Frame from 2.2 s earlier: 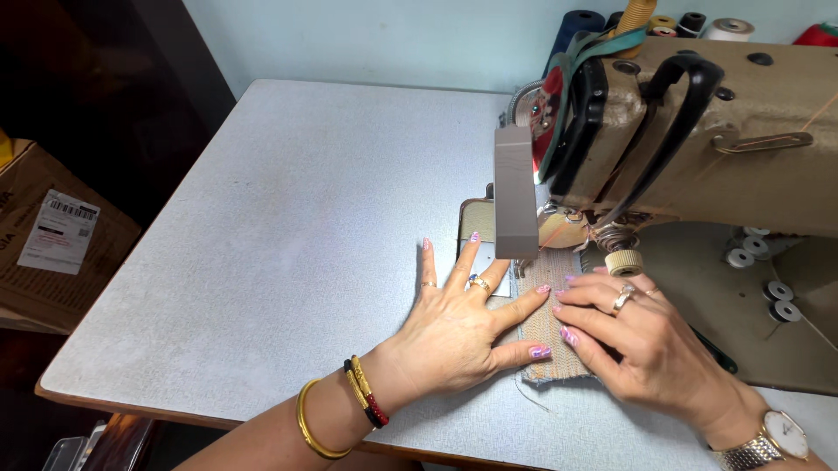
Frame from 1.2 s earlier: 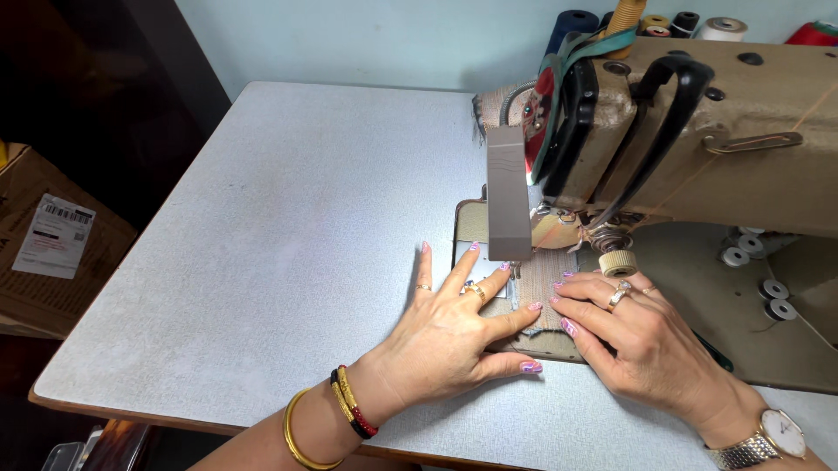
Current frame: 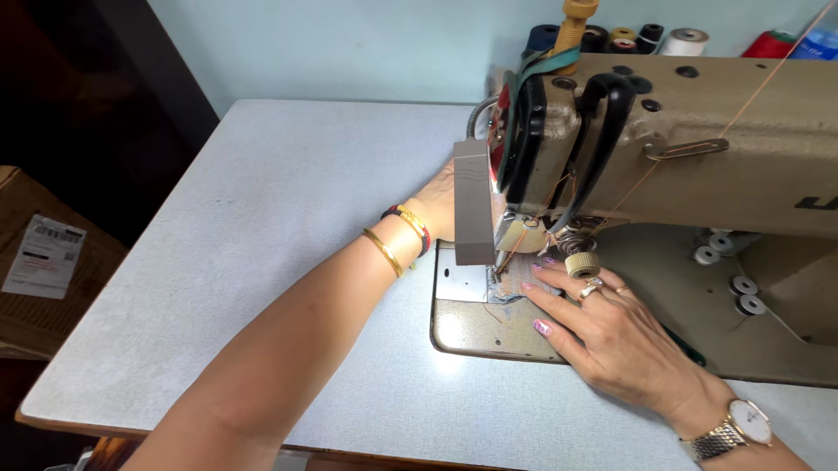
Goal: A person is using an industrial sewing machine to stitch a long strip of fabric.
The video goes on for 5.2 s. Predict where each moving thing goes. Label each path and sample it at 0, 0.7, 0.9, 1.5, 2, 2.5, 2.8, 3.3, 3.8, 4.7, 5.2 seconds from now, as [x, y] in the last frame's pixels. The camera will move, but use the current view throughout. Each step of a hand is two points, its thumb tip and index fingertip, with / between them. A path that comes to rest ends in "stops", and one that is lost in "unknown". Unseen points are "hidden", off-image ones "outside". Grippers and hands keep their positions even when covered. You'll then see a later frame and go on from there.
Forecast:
long beige stitched fabric strip: [498, 209] [420, 285] [379, 417] [476, 410] [472, 387] [467, 393] [465, 392] [469, 370] [468, 340] [485, 323] [482, 307]
left hand: [500, 200]/[482, 210] [400, 322]/[370, 315] [419, 386]/[410, 339] [510, 438]/[479, 337] [511, 398]/[473, 302] [509, 358]/[473, 276] [511, 342]/[475, 262] [510, 314]/[481, 245] [507, 291]/[490, 218] [527, 402]/[478, 295] [516, 374]/[473, 272]
right hand: [545, 326]/[524, 289] [551, 318]/[531, 300] stops

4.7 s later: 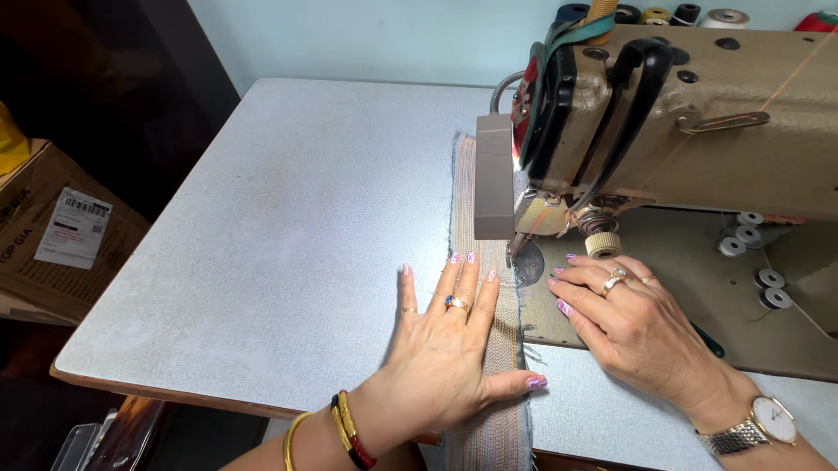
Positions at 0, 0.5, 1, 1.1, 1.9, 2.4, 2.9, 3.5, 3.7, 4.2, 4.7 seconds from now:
long beige stitched fabric strip: [500, 304] [497, 288] [494, 276] [494, 274] [496, 258] [493, 250] [488, 248] [472, 225] [469, 216] [469, 200] [473, 180]
left hand: [540, 383]/[493, 275] [530, 354]/[490, 254] [528, 327]/[494, 236] [528, 322]/[494, 239] [530, 281]/[484, 247] [541, 374]/[490, 259] [534, 398]/[488, 281] [537, 366]/[491, 257] [540, 353]/[491, 247] [537, 325]/[496, 243] [533, 295]/[493, 247]

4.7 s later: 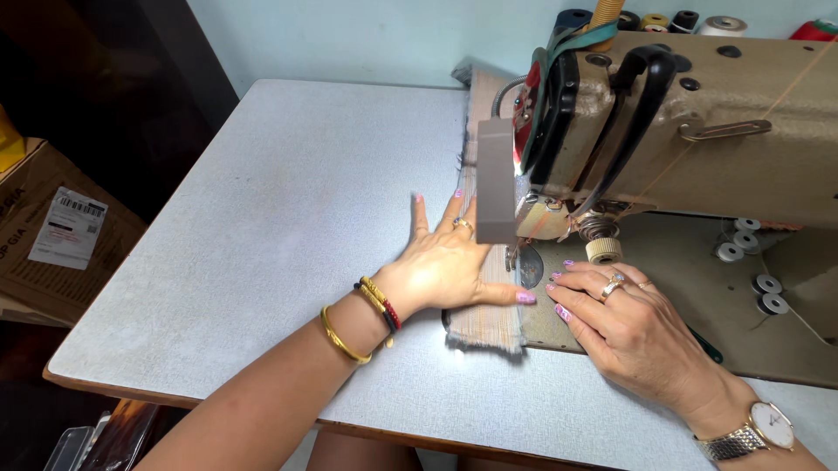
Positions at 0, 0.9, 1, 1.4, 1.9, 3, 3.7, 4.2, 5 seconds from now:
long beige stitched fabric strip: [471, 183] [474, 160] [474, 159] [472, 152] [473, 139] [474, 334] [561, 383] [561, 369] [550, 352]
left hand: [532, 300]/[491, 250] [512, 300]/[518, 197] [503, 304]/[514, 204] [499, 288]/[510, 195] [489, 254]/[503, 180] [469, 411]/[404, 393] [549, 444]/[532, 359] [552, 410]/[537, 332] [535, 370]/[527, 307]
right hand: [566, 309]/[550, 291] [567, 308]/[549, 290] [566, 307]/[548, 289] [566, 308]/[548, 291] [569, 307]/[551, 290] [536, 347]/[529, 317] [566, 317]/[559, 295] [568, 308]/[557, 277] [568, 311]/[556, 275]

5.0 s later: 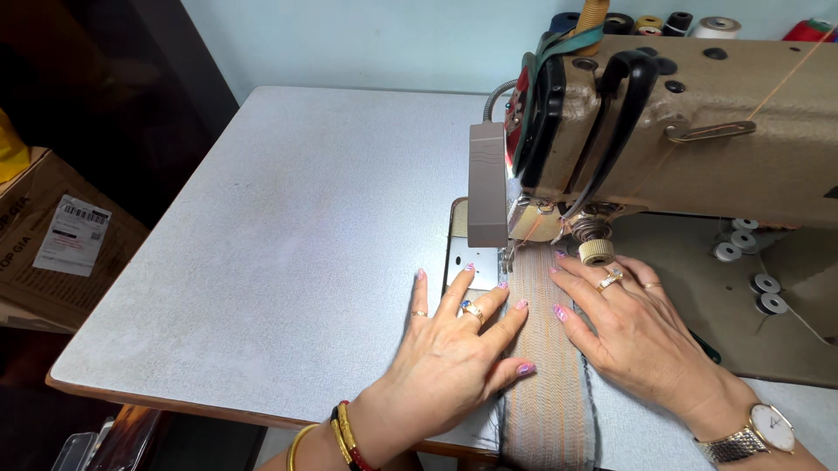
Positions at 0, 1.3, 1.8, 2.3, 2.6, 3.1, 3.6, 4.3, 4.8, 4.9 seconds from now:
long beige stitched fabric strip: [546, 353] [542, 353] [541, 339] [540, 341] [538, 342] [543, 331] [537, 311] [532, 282] [530, 275] [528, 275]
left hand: [531, 371]/[523, 308] [531, 392]/[530, 305] [532, 354]/[528, 278] [530, 360]/[532, 281] [529, 367]/[533, 287] [530, 347]/[533, 270] [527, 353]/[537, 283] [527, 377]/[543, 296] [528, 356]/[541, 292] [528, 367]/[542, 296]
right hand: [564, 312]/[551, 277] [558, 318]/[551, 273] [558, 319]/[552, 273] [561, 319]/[555, 272] [562, 314]/[553, 271] [561, 313]/[551, 271] [563, 314]/[551, 269] [557, 322]/[547, 302] [556, 328]/[548, 285] [557, 328]/[548, 286]

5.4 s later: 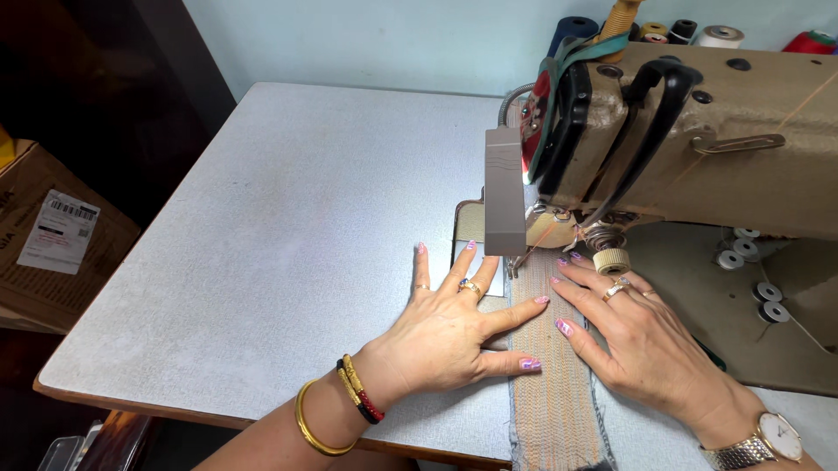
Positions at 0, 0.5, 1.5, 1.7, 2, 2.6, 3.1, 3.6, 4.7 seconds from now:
long beige stitched fabric strip: [534, 277] [535, 274] [538, 272] [539, 272] [540, 270] [539, 268] [542, 266] [536, 265] [486, 125]
left hand: [532, 368]/[546, 300] [533, 371]/[547, 304] [533, 355]/[552, 306] [532, 347]/[553, 298] [531, 350]/[550, 306] [532, 358]/[549, 301] [529, 359]/[546, 301] [523, 347]/[536, 291] [527, 193]/[497, 205]
right hand: [567, 327]/[555, 284] [566, 333]/[552, 293] [574, 325]/[556, 287] [569, 327]/[553, 313] [566, 328]/[553, 308] [572, 321]/[552, 298] [566, 323]/[548, 296] [563, 330]/[545, 292] [577, 323]/[556, 297]

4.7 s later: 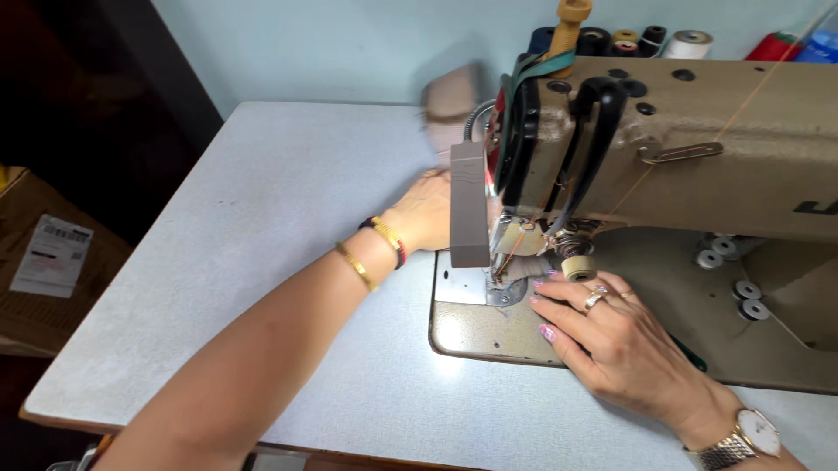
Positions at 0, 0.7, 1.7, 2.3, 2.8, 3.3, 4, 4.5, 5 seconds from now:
long beige stitched fabric strip: [458, 136] [397, 412] [481, 409] [504, 416] [507, 421] [515, 423] [512, 409] [513, 405] [496, 397]
green thread snips: [686, 352] [686, 352] [686, 352] [686, 352] [686, 352] [674, 315] [717, 336] stops
left hand: [501, 201]/[474, 214] [421, 399]/[418, 375] [480, 452]/[435, 333] [512, 467]/[459, 348] [482, 432]/[450, 336] [493, 436]/[451, 350] [497, 447]/[448, 337] [498, 444]/[457, 314] [510, 428]/[477, 361]
right hand: [552, 328]/[531, 303] [558, 320]/[536, 311] [563, 320]/[539, 314] [563, 319]/[539, 312] [577, 318]/[563, 298] [692, 335]/[684, 308] [551, 418]/[547, 352] [543, 420]/[534, 372] [528, 432]/[513, 398]

